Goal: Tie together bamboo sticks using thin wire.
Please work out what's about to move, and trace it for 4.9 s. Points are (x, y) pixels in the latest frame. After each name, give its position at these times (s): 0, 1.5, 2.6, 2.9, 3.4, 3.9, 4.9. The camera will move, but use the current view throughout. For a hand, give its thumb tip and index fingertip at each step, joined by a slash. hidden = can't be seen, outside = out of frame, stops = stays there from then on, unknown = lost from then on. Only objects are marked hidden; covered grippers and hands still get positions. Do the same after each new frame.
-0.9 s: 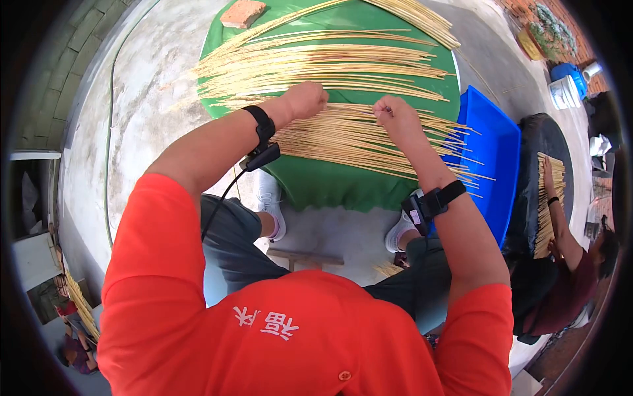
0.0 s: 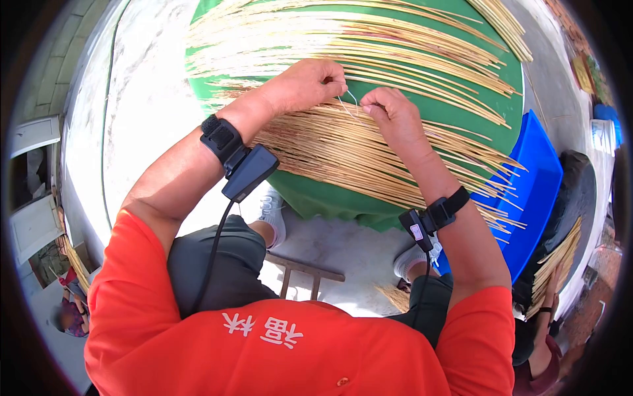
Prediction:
thin white wire: (353, 102) (370, 106) (375, 107) (390, 104) (422, 106) (444, 109) (479, 134)
left hand: (343, 85)/(336, 89) (350, 99)/(345, 97) (361, 120)/(358, 112) (357, 119)/(353, 113) (354, 119)/(352, 113) (352, 118)/(348, 112) (372, 117)/(351, 115)
right hand: (368, 106)/(368, 103) (392, 79)/(389, 79) (395, 79)/(391, 79) (427, 69)/(423, 68) (503, 61)/(498, 60) (546, 73)/(541, 69) unknown

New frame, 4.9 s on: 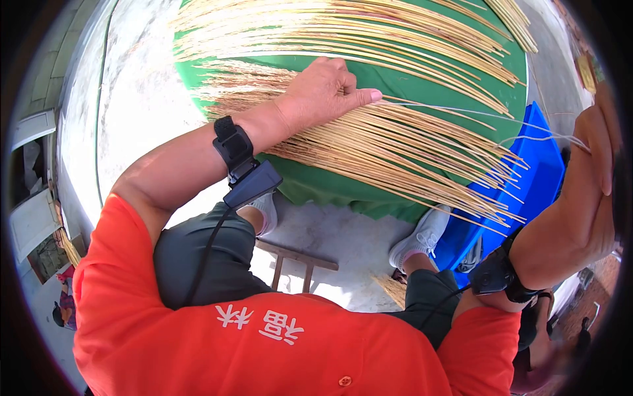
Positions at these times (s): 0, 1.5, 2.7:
thin white wire: (485, 114) (340, 92) (422, 87)
left hand: (366, 97)/(343, 95) (337, 87)/(335, 84) (345, 101)/(340, 95)

